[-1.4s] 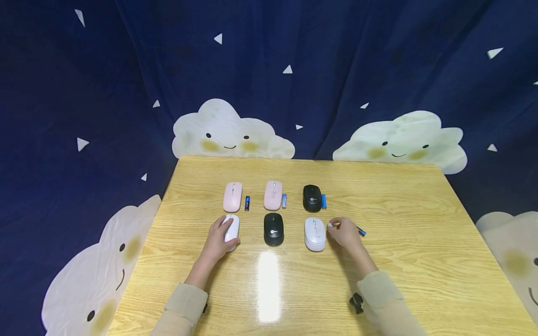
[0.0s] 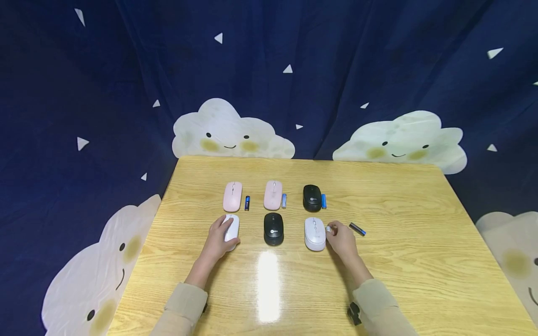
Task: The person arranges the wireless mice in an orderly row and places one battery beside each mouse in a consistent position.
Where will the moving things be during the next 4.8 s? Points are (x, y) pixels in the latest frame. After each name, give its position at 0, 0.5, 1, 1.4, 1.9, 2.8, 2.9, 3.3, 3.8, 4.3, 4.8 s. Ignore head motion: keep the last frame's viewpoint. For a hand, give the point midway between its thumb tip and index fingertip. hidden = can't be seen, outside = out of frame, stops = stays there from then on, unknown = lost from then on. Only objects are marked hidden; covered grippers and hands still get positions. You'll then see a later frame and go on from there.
black and blue battery: (357, 229) (357, 229) (356, 228) (355, 227) (354, 226) (348, 217) (344, 214) (324, 208) (301, 210) (290, 217) (289, 222)
right hand: (330, 228) (336, 218) (351, 216) (354, 223) (354, 225) (347, 216) (344, 214) (324, 210) (301, 212) (291, 218) (290, 223)

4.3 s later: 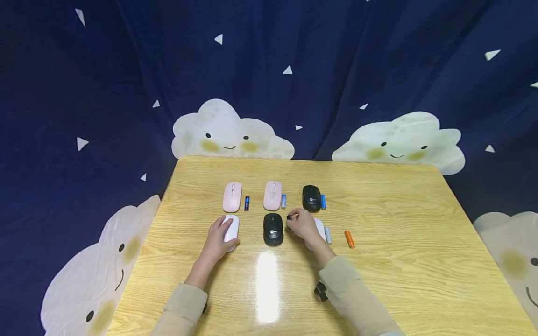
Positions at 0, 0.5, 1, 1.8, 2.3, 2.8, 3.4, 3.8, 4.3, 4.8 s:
black and blue battery: (290, 217) (288, 222) (288, 223) (288, 224) (289, 222) (288, 229) stops
right hand: (291, 219) (290, 224) (289, 225) (289, 224) (290, 219) (305, 211) (339, 220) (344, 229) (346, 237) (345, 234)

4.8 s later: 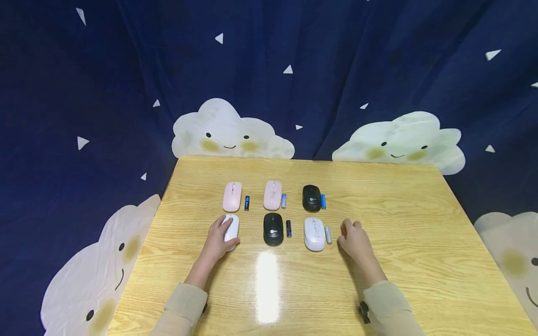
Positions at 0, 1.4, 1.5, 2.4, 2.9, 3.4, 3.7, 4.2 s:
orange battery: (344, 231) (274, 214) (269, 215) (249, 223) (247, 225) stops
right hand: (345, 234) (274, 216) (270, 217) (251, 225) stops

